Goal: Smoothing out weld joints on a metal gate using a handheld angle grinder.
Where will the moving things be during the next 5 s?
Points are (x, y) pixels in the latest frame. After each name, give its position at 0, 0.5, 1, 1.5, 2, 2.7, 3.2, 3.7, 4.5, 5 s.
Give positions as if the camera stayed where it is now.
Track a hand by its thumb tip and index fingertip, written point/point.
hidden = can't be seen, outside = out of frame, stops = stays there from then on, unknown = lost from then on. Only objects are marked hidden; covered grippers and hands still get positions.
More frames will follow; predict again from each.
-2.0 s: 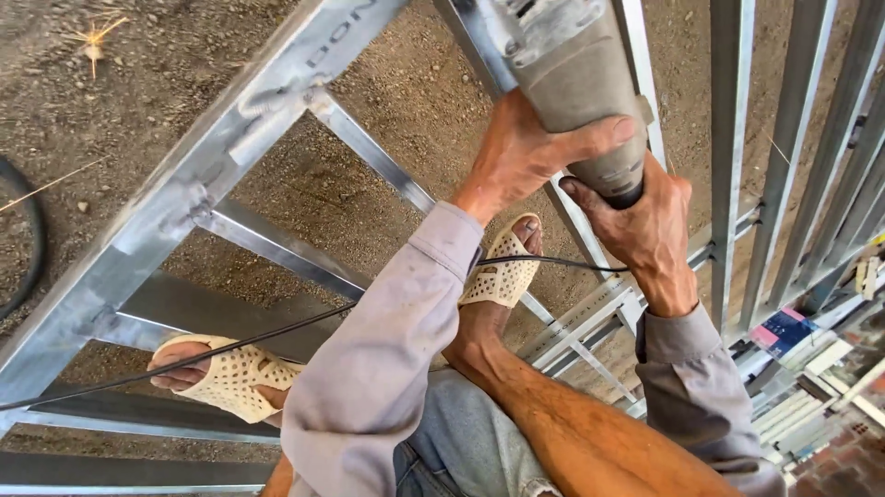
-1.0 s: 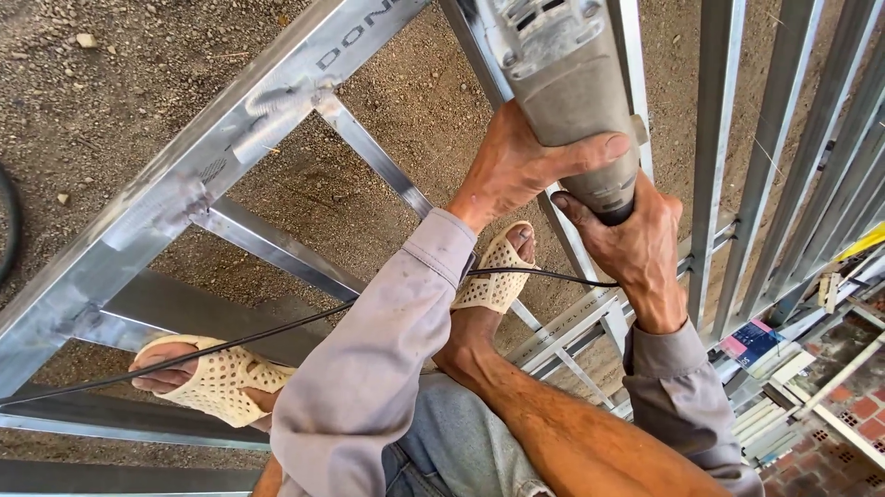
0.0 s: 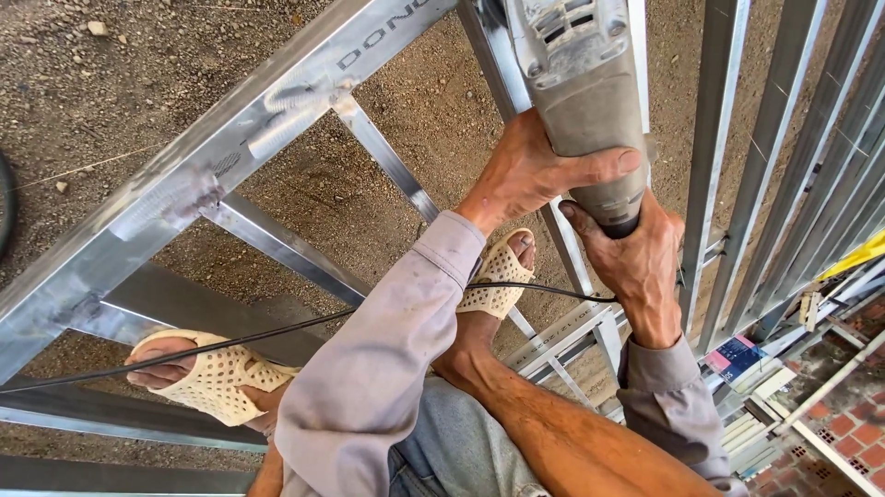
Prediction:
grey corded angle grinder: (586, 102) (581, 105) (581, 108) (587, 105) (585, 103) (590, 100) (591, 103) (604, 87) (693, 33) (710, 19)
left hand: (627, 174)/(602, 105) (622, 175)/(600, 104) (625, 174)/(604, 105) (629, 172)/(614, 109) (630, 171)/(615, 110) (631, 172)/(618, 112) (636, 178)/(612, 112) (658, 162)/(631, 103) (754, 85)/(722, 45) (783, 53)/(732, 30)
right hand: (562, 210)/(613, 198) (563, 211)/(615, 199) (561, 215)/(615, 204) (566, 212)/(618, 207) (564, 211)/(619, 206) (565, 212)/(621, 211) (572, 212)/(625, 214) (576, 208)/(627, 213) (639, 157)/(668, 169) (656, 128)/(678, 151)

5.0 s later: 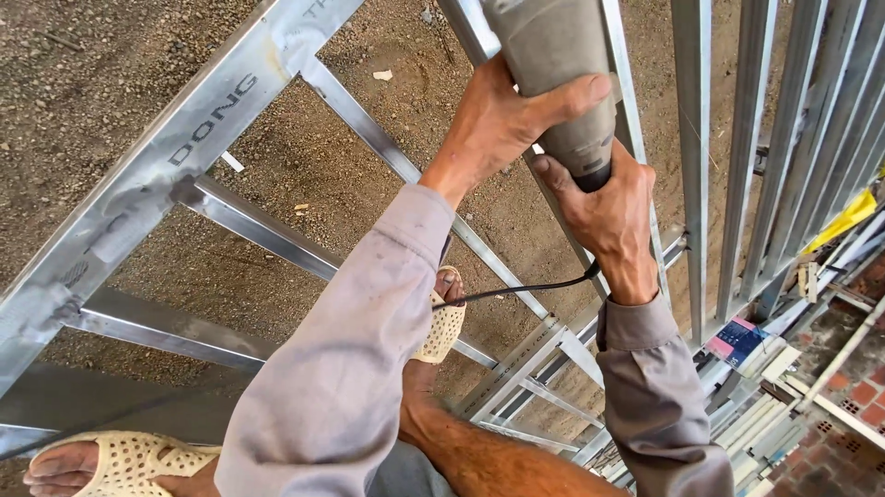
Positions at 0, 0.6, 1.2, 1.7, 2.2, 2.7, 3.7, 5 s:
left hand: (602, 93)/(581, 62) (621, 90)/(587, 69) (605, 97)/(581, 64) (603, 98)/(584, 61) (601, 97)/(583, 42) (598, 94)/(584, 52) (597, 99)/(583, 58) (594, 98)/(592, 71)
right hand: (535, 162)/(575, 175) (546, 166)/(583, 177) (535, 168)/(577, 154) (538, 168)/(579, 157) (543, 165)/(585, 171) stops

